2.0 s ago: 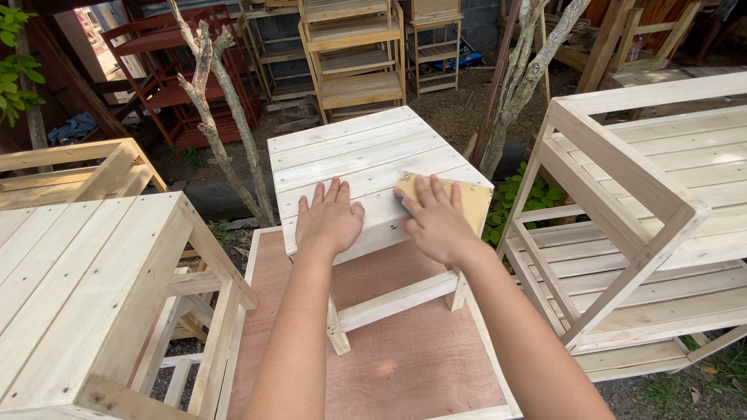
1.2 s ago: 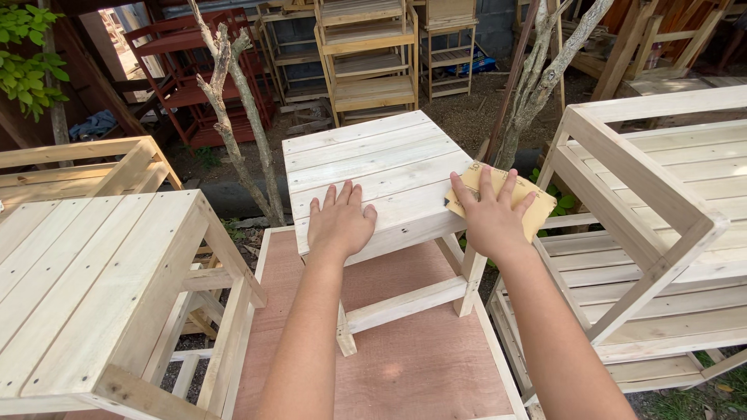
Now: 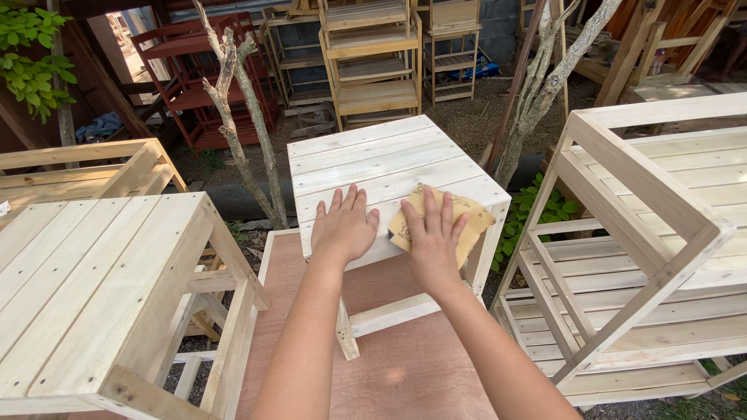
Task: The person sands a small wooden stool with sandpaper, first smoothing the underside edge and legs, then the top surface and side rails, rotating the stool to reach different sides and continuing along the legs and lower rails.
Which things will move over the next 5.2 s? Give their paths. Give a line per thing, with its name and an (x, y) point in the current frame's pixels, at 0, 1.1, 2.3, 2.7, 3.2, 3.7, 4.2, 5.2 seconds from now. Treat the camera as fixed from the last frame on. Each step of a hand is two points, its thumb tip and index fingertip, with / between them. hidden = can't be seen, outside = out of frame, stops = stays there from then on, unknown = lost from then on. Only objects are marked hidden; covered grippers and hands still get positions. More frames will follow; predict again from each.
folded tan sandpaper: (441, 222) (478, 205) (502, 195) (498, 196) (465, 172) (449, 183) (431, 206) (498, 205)
left hand: (373, 210)/(361, 191) (374, 210)/(362, 189) (373, 210)/(364, 189) (370, 213)/(363, 190) (375, 213)/(367, 190) (370, 217)/(364, 193) (366, 216)/(360, 192) (375, 253)/(389, 215)
right hand: (429, 236)/(412, 197) (460, 219)/(444, 183) (478, 219)/(457, 180) (477, 217)/(448, 180) (443, 188)/(452, 167) (406, 192)/(410, 168) (404, 207)/(408, 187) (438, 209)/(467, 178)

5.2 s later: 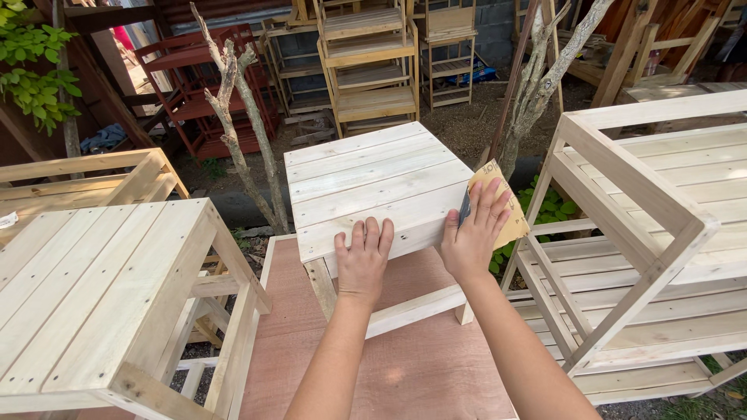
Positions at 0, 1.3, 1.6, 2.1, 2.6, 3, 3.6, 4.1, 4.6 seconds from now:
small whitewashed wooden stool: (391, 222) (381, 218) (365, 239) (367, 238) (368, 229) stops
folded tan sandpaper: (494, 207) (470, 172) (404, 170) (398, 174) (431, 169) (426, 165) (421, 163) (408, 176) (407, 145)
left hand: (375, 256)/(388, 218) (347, 223)/(361, 175) (322, 210)/(335, 168) (340, 194)/(340, 160) (340, 188)/(341, 154) (341, 189)/(340, 156) (346, 193)/(348, 162) stops
right hand: (435, 211)/(462, 180) (433, 163)/(466, 135) (355, 201)/(372, 161) (364, 186)/(380, 143) (382, 173)/(404, 134) (377, 166)/(392, 130) (372, 181)/(380, 143) (363, 193)/(363, 158) (361, 178)/(362, 142)

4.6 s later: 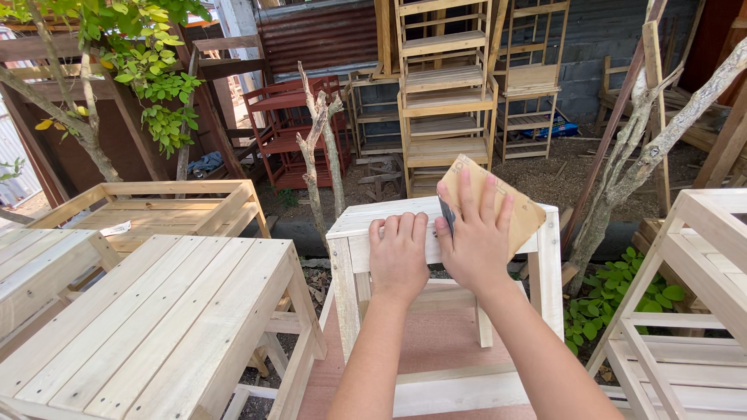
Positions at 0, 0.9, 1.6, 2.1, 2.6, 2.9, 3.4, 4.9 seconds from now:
folded tan sandpaper: (490, 208) (483, 235) (488, 217) (504, 243) (518, 247) (520, 258) (546, 230) (543, 270)
left hand: (413, 248)/(422, 218) (414, 241)/(417, 212) (413, 244)/(419, 216) (410, 243)/(418, 212) (406, 243)/(418, 212) (408, 246)/(417, 215) (407, 248)/(422, 211) (399, 239)/(406, 209)
right hand: (436, 235)/(441, 199) (432, 257)/(443, 219) (437, 242)/(452, 203) (453, 251)/(476, 210) (466, 252)/(488, 212) (469, 254)/(492, 214) (491, 247)/(515, 208) (498, 266)/(521, 226)

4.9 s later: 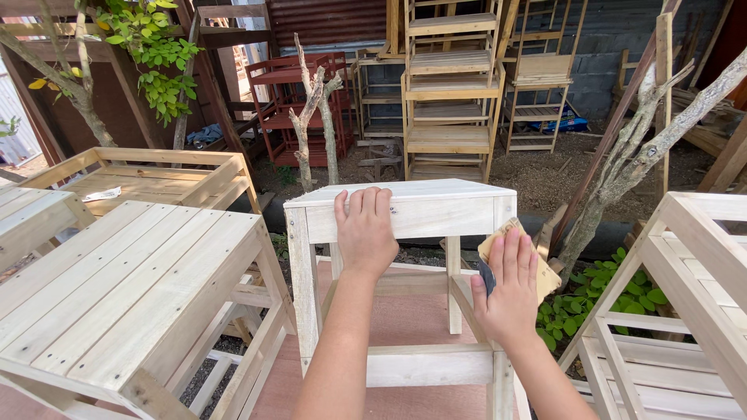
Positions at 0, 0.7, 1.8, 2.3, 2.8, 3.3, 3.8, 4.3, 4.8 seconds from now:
small whitewashed wooden stool: (403, 274) (403, 267) (397, 272) (394, 270) (392, 269) (391, 269) (389, 268) (395, 271) (398, 271)
folded tan sandpaper: (517, 264) (525, 219) (507, 249) (505, 236) (488, 191) (486, 182) (483, 180) (506, 202) (508, 227)
right hand: (474, 257)/(501, 218) (475, 233)/(504, 198) (462, 251)/(487, 211) (458, 242)/(485, 202) (464, 231)/(496, 197) (463, 215)/(497, 183) (459, 217)/(495, 182) (463, 228)/(487, 191) (459, 237)/(483, 198)

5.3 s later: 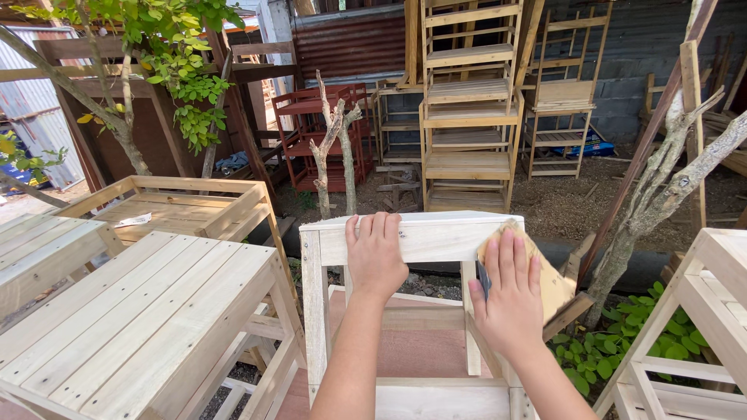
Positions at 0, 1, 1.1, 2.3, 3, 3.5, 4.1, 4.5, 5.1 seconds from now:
folded tan sandpaper: (524, 272) (528, 287) (527, 246) (522, 277) (511, 247) (516, 285) (520, 293) (502, 291) (518, 238)
right hand: (473, 273)/(496, 232) (477, 285)/(495, 241) (475, 262)/(496, 220) (466, 271)/(486, 229) (454, 256)/(465, 219) (453, 282)/(471, 234) (468, 290)/(493, 248) (472, 300)/(504, 261) (467, 254)/(494, 214)

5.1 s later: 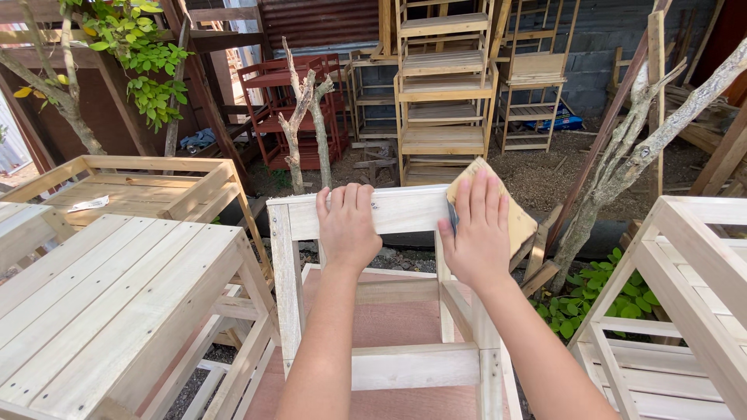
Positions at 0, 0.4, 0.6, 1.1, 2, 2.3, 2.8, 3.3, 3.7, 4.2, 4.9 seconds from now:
folded tan sandpaper: (490, 210) (494, 217) (485, 214) (456, 237) (440, 218) (433, 232) (432, 224) (434, 194) (476, 194) (464, 210) (491, 197)
left hand: (361, 222)/(368, 192) (365, 225)/(373, 193) (363, 224)/(370, 194) (370, 229)/(374, 196) (376, 223)/(376, 194) (379, 222)/(376, 193) (377, 222)/(374, 192) (371, 220)/(373, 189) (368, 225)/(374, 192) (372, 226)/(376, 193) (355, 231)/(373, 193)
right hand: (441, 227)/(467, 187) (435, 232)/(459, 189) (426, 224)/(448, 182) (401, 232)/(407, 193) (387, 228)/(387, 190) (382, 233)/(380, 199) (385, 238)/(387, 200) (384, 220)/(389, 183) (413, 207)/(423, 173) (415, 210)/(428, 176) (430, 190)/(445, 157)

